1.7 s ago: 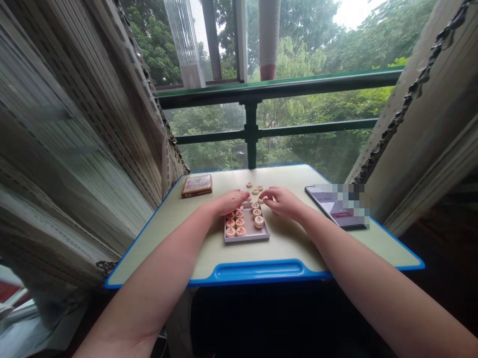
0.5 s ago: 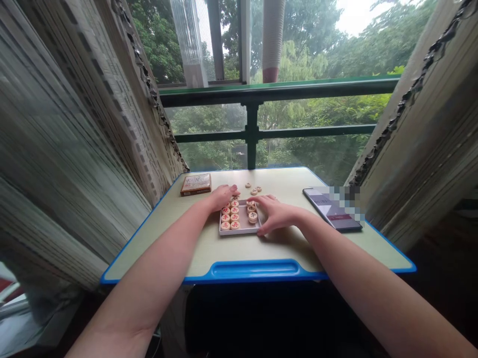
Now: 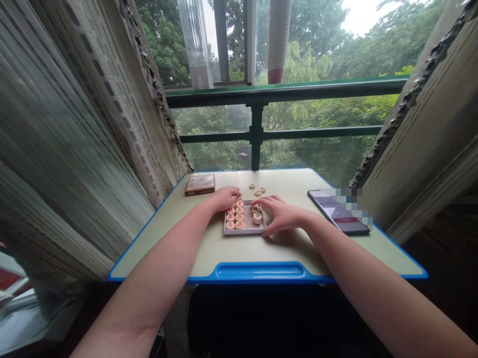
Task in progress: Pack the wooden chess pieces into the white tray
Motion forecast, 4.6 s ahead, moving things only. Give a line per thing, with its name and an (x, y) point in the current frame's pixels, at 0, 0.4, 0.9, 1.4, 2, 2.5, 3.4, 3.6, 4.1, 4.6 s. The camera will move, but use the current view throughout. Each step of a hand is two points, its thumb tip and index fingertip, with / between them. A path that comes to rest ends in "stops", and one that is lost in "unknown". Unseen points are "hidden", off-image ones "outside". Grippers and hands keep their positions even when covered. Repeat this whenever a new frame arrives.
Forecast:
round wooden chess piece: hidden hidden (234, 196) (234, 196) (234, 196) (234, 196) (234, 197) (233, 196) (235, 184) (255, 196)
left hand: (238, 195)/(242, 198) (234, 197)/(240, 197) (234, 196)/(238, 193) (229, 196)/(237, 193) (232, 203)/(231, 200) (233, 199)/(235, 198) (233, 198)/(235, 195) (233, 198)/(233, 194) (236, 186)/(235, 182) (257, 201)/(254, 193)
right hand: (265, 235)/(252, 205) (264, 236)/(252, 200) (264, 236)/(252, 202) (264, 236)/(252, 200) (264, 236)/(252, 201) (264, 237)/(252, 201) (265, 238)/(252, 203) (265, 238)/(252, 204) (256, 209)/(253, 193) (259, 195)/(258, 195)

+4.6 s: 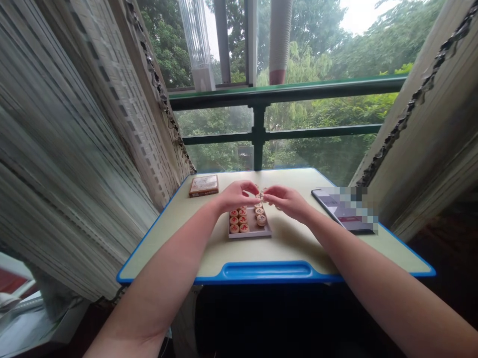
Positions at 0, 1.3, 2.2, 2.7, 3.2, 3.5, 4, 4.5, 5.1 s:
round wooden chess piece: (260, 196) (263, 224) stops
left hand: (262, 201)/(258, 194) (247, 194)/(243, 193) (245, 193)/(241, 195) (246, 192)/(242, 195) (246, 192)/(242, 195) (244, 191)/(240, 194) (244, 191)/(240, 194) (241, 195)/(244, 196) (249, 197)/(246, 201)
right hand: (264, 195)/(262, 196) (268, 226)/(263, 227) (270, 226)/(265, 226) (270, 224)/(267, 226) (270, 226)/(266, 229) (267, 228)/(263, 230) (269, 231)/(264, 233) (268, 232)/(268, 235) (279, 198)/(273, 196)

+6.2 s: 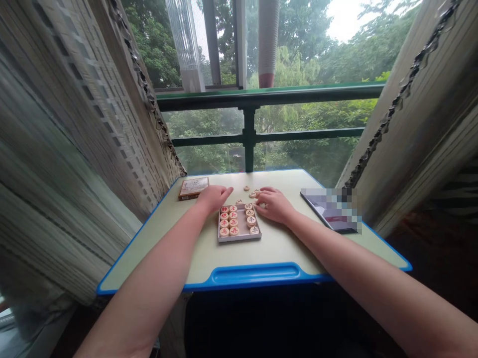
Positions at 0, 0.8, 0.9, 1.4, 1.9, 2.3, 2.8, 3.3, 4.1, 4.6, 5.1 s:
round wooden chess piece: hidden hidden hidden (261, 200) (261, 200) (261, 200) (261, 199) (260, 201) (259, 202) (262, 200) (255, 232)
left hand: (233, 188)/(227, 199) (235, 184)/(229, 197) (235, 184)/(229, 198) (236, 189)/(230, 199) (237, 190)/(230, 200) (238, 193)/(234, 203) (243, 191)/(238, 202) (245, 193)/(240, 205) (243, 189)/(239, 201) (239, 187)/(234, 202) (239, 185)/(232, 200)
right hand: (256, 206)/(258, 206) (268, 211)/(257, 203) (266, 211)/(258, 206) (272, 200)/(265, 193) (272, 197)/(267, 194) (273, 202)/(265, 197) (260, 201)/(257, 201) (261, 202)/(257, 202) (258, 202)/(255, 202) (261, 200)/(259, 199) (261, 236)/(251, 233)

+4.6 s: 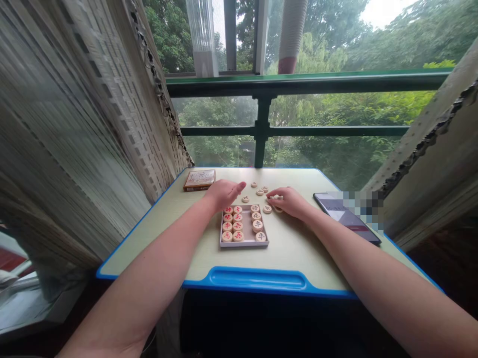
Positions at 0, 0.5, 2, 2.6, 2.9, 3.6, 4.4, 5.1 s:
round wooden chess piece: (270, 199) (260, 233) stops
round wooden chess piece: (260, 193) (260, 193) (260, 193) (261, 192) (261, 197) (247, 205) (246, 211) (247, 211)
left hand: (246, 183)/(239, 198) (246, 182)/(238, 196) (249, 198)/(234, 206) (246, 189)/(237, 202) (244, 190)/(237, 201) stops
right hand: (269, 199)/(267, 198) (266, 240)/(255, 235) (273, 193)/(268, 195) (261, 194)/(259, 194) (262, 197)/(260, 196) (250, 210)/(244, 204) (247, 212)/(245, 212) (248, 214)/(244, 214)

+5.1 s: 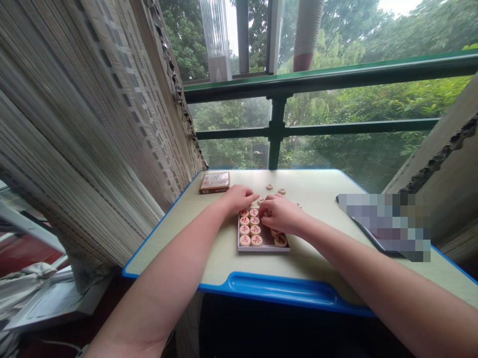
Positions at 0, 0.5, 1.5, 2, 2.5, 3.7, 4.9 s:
round wooden chess piece: (270, 187) (270, 187) (270, 187) (270, 187) (270, 187) (274, 196) (282, 205)
left hand: (260, 196)/(252, 204) (260, 195)/(252, 203) (259, 198)/(254, 204) (262, 195)/(258, 201) (260, 186)/(257, 201) (260, 189)/(257, 202) (262, 201)/(259, 204)
right hand: (265, 217)/(260, 218) (265, 217)/(261, 216) (299, 197)/(290, 195) (309, 207)/(292, 203) (298, 204)/(290, 201) (278, 195)/(273, 196) (293, 205)/(297, 204)

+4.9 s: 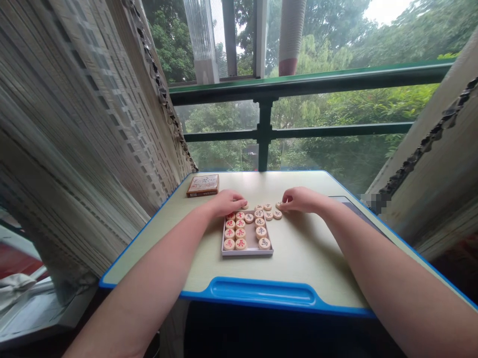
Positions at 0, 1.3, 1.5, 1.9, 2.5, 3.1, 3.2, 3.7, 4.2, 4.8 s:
round wooden chess piece: (245, 206) (244, 204) (244, 204) (243, 202) (243, 197) (245, 208) (248, 210) (249, 216) (249, 217) hidden
round wooden chess piece: (279, 206) hidden hidden (279, 204) (279, 200) (278, 203) (278, 202) (278, 202) (273, 193) (252, 222)
left hand: (248, 203)/(246, 206) (244, 206)/(244, 203) (247, 207)/(246, 201) (246, 205)/(245, 200) (245, 201)/(246, 194) (247, 214)/(246, 207) (248, 216)/(247, 208) (250, 219)/(249, 211) (250, 213)/(248, 206) (250, 212)/(250, 209)
right hand: (279, 207)/(283, 205) (265, 206)/(261, 206) (263, 204)/(262, 204) (289, 202)/(279, 197) (278, 201)/(279, 200) (278, 203)/(280, 201) (278, 203)/(280, 201) (278, 203)/(280, 201) (272, 197)/(273, 195) (250, 227)/(252, 223)

